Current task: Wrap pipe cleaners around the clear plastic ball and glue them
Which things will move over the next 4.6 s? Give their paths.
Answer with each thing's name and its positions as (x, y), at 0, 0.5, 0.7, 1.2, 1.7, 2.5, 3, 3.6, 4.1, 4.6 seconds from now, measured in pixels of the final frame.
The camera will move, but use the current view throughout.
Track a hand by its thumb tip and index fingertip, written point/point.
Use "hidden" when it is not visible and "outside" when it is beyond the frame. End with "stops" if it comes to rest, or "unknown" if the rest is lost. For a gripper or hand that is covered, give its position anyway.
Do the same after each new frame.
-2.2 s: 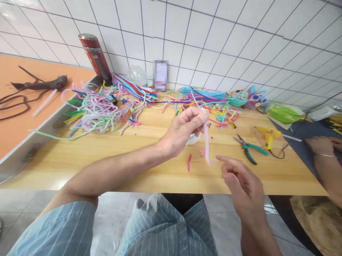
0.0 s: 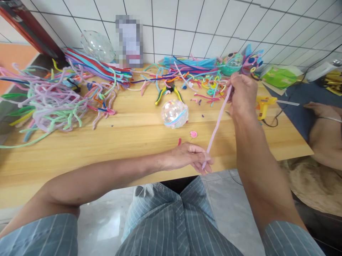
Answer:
light pink pipe cleaner: (218, 123) (219, 120) (220, 119) (220, 125) (219, 127) (223, 129) (236, 131) stops
clear plastic ball with blue strip: (175, 114) (175, 114) (175, 114) (175, 114) (175, 114) (175, 114) (175, 114) (176, 114) (183, 109) (180, 113)
left hand: (218, 158)/(211, 166) (221, 160)/(202, 168) (222, 161)/(202, 169) (224, 174)/(202, 175) (212, 171)/(201, 173) (210, 169)/(195, 171) (201, 138)/(188, 150) (181, 116)/(170, 108) (182, 112)/(176, 100) (184, 128)/(173, 100)
right hand: (231, 75)/(229, 83) (229, 76)/(225, 81) (228, 77)/(225, 82) (223, 75)/(222, 87) (227, 77)/(225, 90) (228, 89)/(227, 99) (218, 97)/(222, 94) (185, 119)/(181, 105) (190, 110)/(188, 99) (184, 117)/(182, 103)

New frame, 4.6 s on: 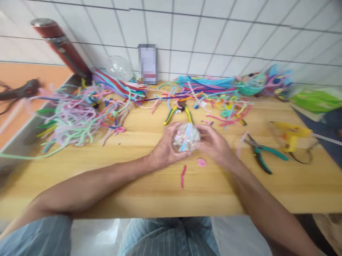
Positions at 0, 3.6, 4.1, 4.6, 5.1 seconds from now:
yellow hot glue gun: (292, 133) hidden (223, 142) stops

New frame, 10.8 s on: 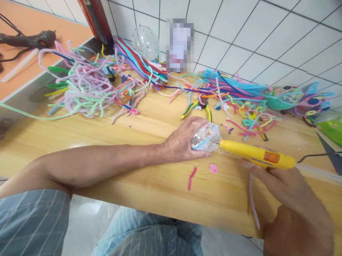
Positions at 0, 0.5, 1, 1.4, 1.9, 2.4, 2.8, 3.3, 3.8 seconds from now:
right hand: (242, 161)/(238, 162) (244, 161)/(242, 165) (243, 160)/(242, 165) (243, 159)/(244, 166) (243, 159)/(243, 165) (242, 159)/(243, 166) (243, 158)/(243, 163) (241, 159)/(242, 166) (241, 158)/(240, 162)

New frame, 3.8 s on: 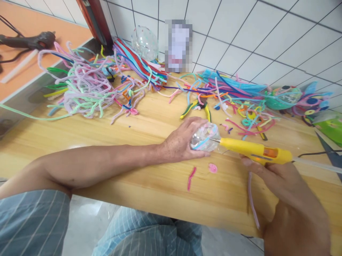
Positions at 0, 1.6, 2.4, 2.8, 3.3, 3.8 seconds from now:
light pink pipe cleaner: (250, 190) (250, 190) (250, 190) (255, 192) (264, 143) (237, 122)
yellow hot glue gun: (255, 151) (307, 148) (314, 162) (310, 163) stops
left hand: (209, 156)/(211, 122) (208, 156)/(208, 123) (204, 150)/(205, 121) (205, 151)/(208, 124) (208, 151)/(209, 124) (209, 152)/(210, 124)
right hand: (240, 157)/(240, 161) (281, 148)/(280, 148) (306, 170)/(307, 174) (248, 201)/(253, 212) (244, 156)/(252, 156) (217, 136)/(222, 135)

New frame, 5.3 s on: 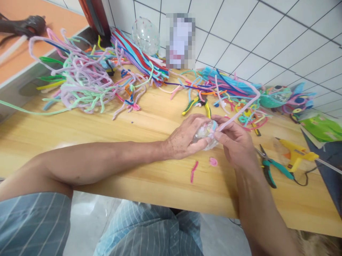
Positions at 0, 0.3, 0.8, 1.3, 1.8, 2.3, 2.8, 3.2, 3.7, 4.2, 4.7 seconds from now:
light pink pipe cleaner: (239, 113) (236, 116) (239, 116) (238, 116) (235, 117) (235, 117) (235, 118) (238, 119) (241, 122) stops
left hand: (208, 140)/(214, 123) (207, 141)/(214, 124) (207, 140)/(213, 124) (208, 143)/(213, 125) (208, 143)/(213, 126) (208, 143)/(214, 126) (208, 143)/(213, 126) (207, 147)/(213, 128) stops

